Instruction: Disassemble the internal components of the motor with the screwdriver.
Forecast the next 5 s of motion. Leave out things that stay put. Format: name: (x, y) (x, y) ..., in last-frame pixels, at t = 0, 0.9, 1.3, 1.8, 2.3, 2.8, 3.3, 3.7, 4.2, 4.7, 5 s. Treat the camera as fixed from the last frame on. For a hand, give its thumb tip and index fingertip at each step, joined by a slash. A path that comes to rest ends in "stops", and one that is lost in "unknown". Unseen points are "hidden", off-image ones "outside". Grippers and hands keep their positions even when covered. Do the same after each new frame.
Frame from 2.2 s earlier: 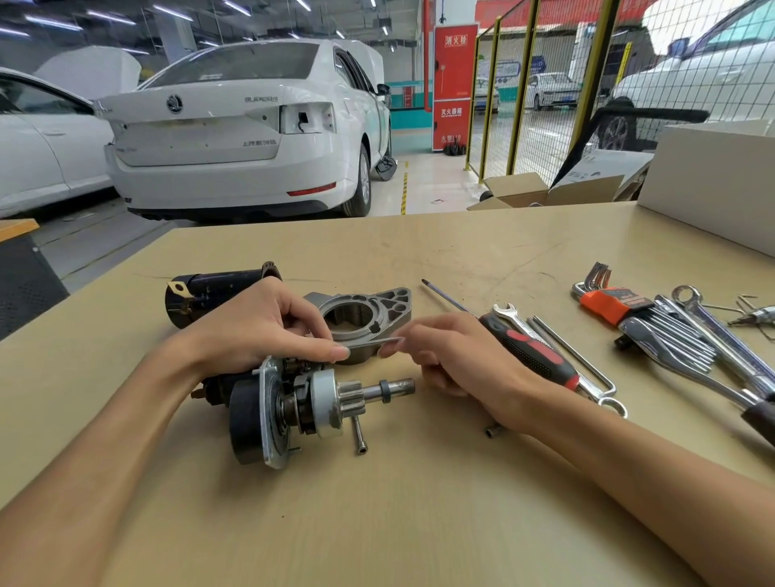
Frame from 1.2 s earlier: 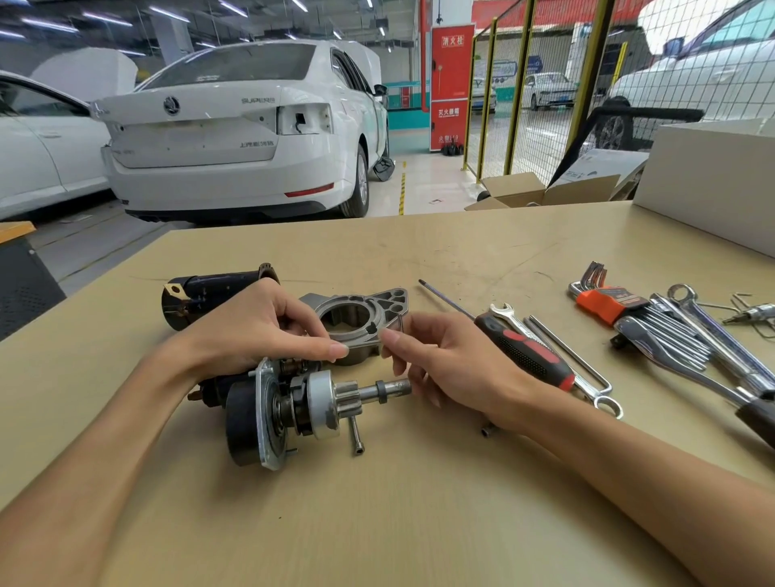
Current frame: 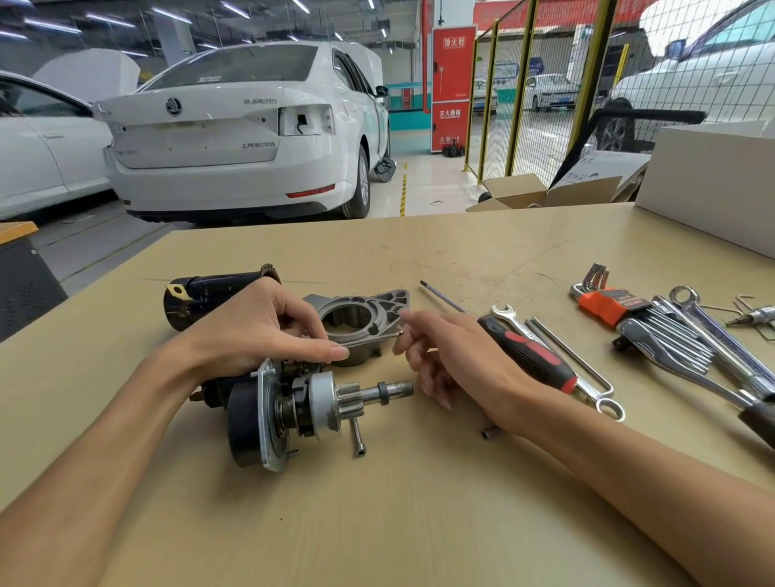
small silver hex key: (369, 341) (369, 345) (369, 340) (368, 343) (368, 345) (368, 342) (367, 340) (365, 345) (403, 327) (306, 336) (287, 343)
left hand: (345, 353)/(329, 361) (344, 355)/(330, 359) (345, 350)/(330, 362) (354, 351)/(333, 359) (344, 351)/(336, 356) (347, 348)/(333, 361) (349, 347)/(336, 359) (347, 353)/(329, 357) (329, 298)/(310, 343) (313, 293)/(289, 336) (307, 294)/(304, 334)
right hand: (397, 313)/(393, 352) (392, 340)/(379, 362) (392, 344)/(382, 338) (385, 328)/(386, 361) (394, 338)/(377, 359) (398, 342)/(376, 336) (387, 327)/(385, 342) (386, 322)/(376, 340) (423, 284)/(406, 287) (292, 349)/(281, 351) (298, 343)/(309, 363)

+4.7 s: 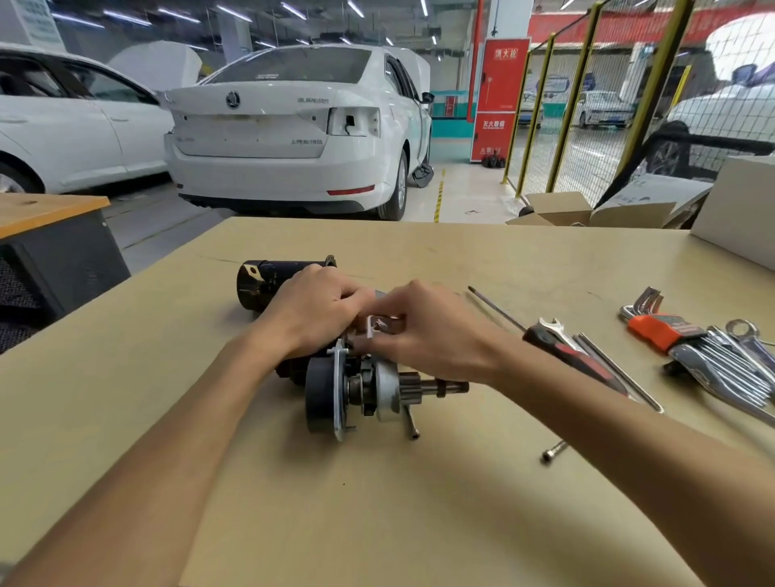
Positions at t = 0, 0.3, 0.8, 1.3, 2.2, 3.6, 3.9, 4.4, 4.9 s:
starter motor drive assembly: (357, 387) (356, 388) (360, 386) (352, 391) (342, 404) (351, 384) (339, 375) (348, 372) (337, 388)
small silver hex key: (371, 324) (354, 328) (452, 339) (446, 320) (397, 335) (418, 251) (394, 280) (361, 320) (357, 361)
left hand: (376, 286)/(352, 323) (373, 287)/(366, 323) (363, 296)/(325, 336) (374, 320)/(329, 348) (332, 279)/(324, 294) (358, 455)/(327, 360) (364, 430)/(331, 365) (363, 417)/(327, 370) (365, 424)/(325, 373)
right hand: (358, 335)/(347, 335) (363, 329)/(373, 348) (450, 365)/(459, 361) (410, 323)/(448, 357) (340, 363)/(357, 365) (371, 230)/(432, 270) (364, 260)/(406, 294) (364, 214)/(392, 248) (351, 264)/(385, 290)

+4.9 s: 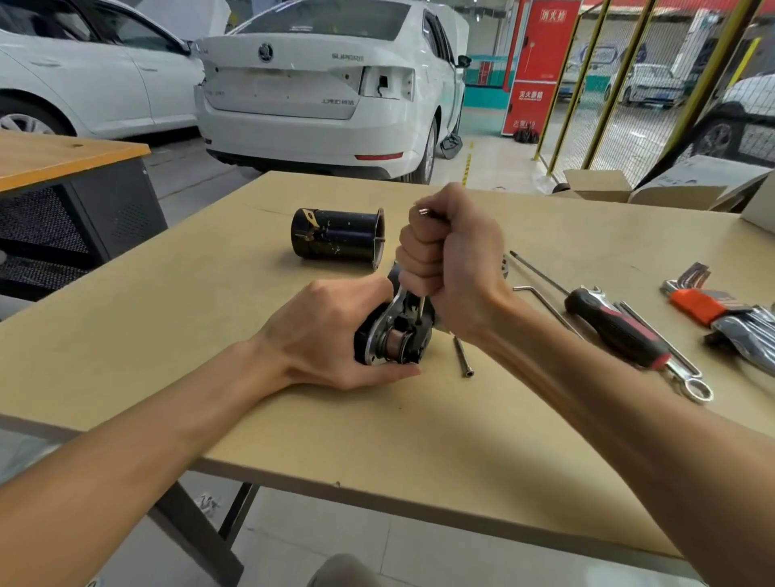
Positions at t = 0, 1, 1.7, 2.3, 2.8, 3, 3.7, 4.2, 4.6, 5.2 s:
starter motor drive assembly: (395, 324) (396, 321) (393, 313) (408, 308) (407, 307) (405, 306) (411, 306) (410, 303) (416, 318) (414, 311)
small silver hex key: (423, 297) (428, 286) (422, 285) (384, 422) (518, 396) (607, 402) hidden hidden hidden hidden
left hand: (421, 357)/(382, 311) (420, 354)/(376, 313) (420, 345)/(379, 309) (414, 346)/(378, 310) (418, 346)/(377, 305) (421, 347)/(381, 305) (425, 351)/(383, 305) (408, 312)/(381, 287) (413, 281)/(393, 301) (429, 275)/(376, 314)
right hand: (420, 207)/(460, 229) (413, 196)/(446, 222) (418, 198)/(450, 224) (306, 433)/(364, 378) (390, 383)/(378, 367) (446, 366)/(445, 357) (508, 306)/(533, 309) (430, 289)/(479, 308) (457, 299)/(484, 318) (456, 331)/(475, 326)

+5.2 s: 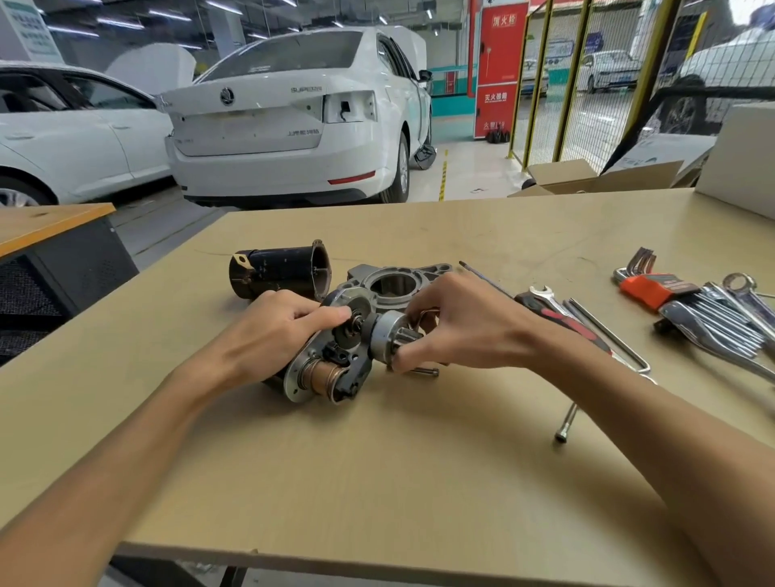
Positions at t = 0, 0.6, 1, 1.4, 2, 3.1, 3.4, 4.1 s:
starter motor drive assembly: (345, 345) (350, 337) (353, 330) (383, 335) (347, 335) (343, 336) (345, 335) (345, 329)
small silver hex key: hidden (478, 333) (461, 361) stops
red and black screwdriver: (551, 316) (551, 316) (545, 323) (532, 314) (552, 361) (513, 381) (519, 393) (500, 360)
left hand: (352, 307)/(313, 352) (345, 295)/(326, 347) (355, 316)/(321, 293) (394, 416)/(357, 356) (305, 304)/(306, 339) (306, 307)/(297, 342) (322, 309)/(308, 339) (325, 316)/(313, 335)
right hand: (389, 360)/(412, 351) (453, 258)/(450, 280) (514, 291)/(537, 289) (513, 307)/(539, 315) (506, 356)/(535, 370) (474, 383)/(488, 365) (512, 293)/(518, 344) (520, 309)/(532, 372)

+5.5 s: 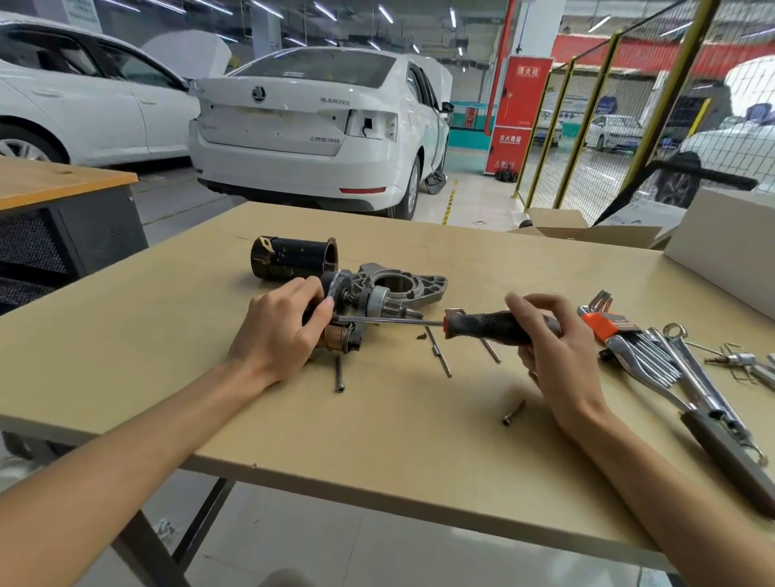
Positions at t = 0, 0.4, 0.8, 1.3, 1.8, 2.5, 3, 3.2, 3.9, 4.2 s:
left hand: (327, 297)/(315, 312) (325, 323)/(319, 315) (320, 316)/(321, 311) (324, 316)/(326, 310) (317, 317)/(325, 306) stops
right hand: (510, 296)/(513, 306) (516, 296)/(513, 315) (515, 299)/(503, 323) (516, 297)/(501, 332) (507, 306)/(495, 324) (515, 294)/(489, 330) (506, 302)/(493, 332) (484, 318)/(495, 316) (492, 313)/(494, 325) (512, 298)/(492, 337)

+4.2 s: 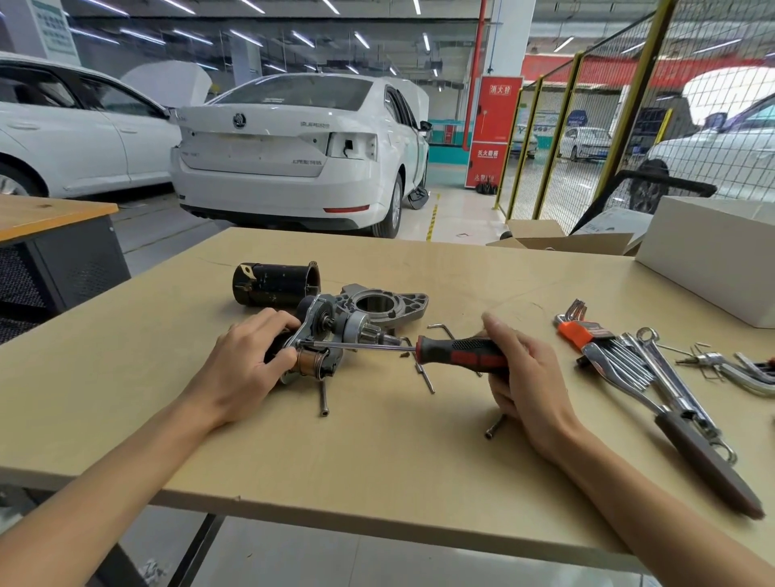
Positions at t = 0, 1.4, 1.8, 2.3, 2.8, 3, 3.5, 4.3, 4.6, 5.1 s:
right hand: (486, 313)/(469, 352) (468, 338)/(467, 342) (458, 341)/(467, 339) (475, 336)/(471, 336) (476, 321)/(473, 348) (466, 333)/(467, 347) (459, 347)/(466, 335) (471, 343)/(470, 333) (465, 333)/(469, 350) (465, 341)/(465, 340)

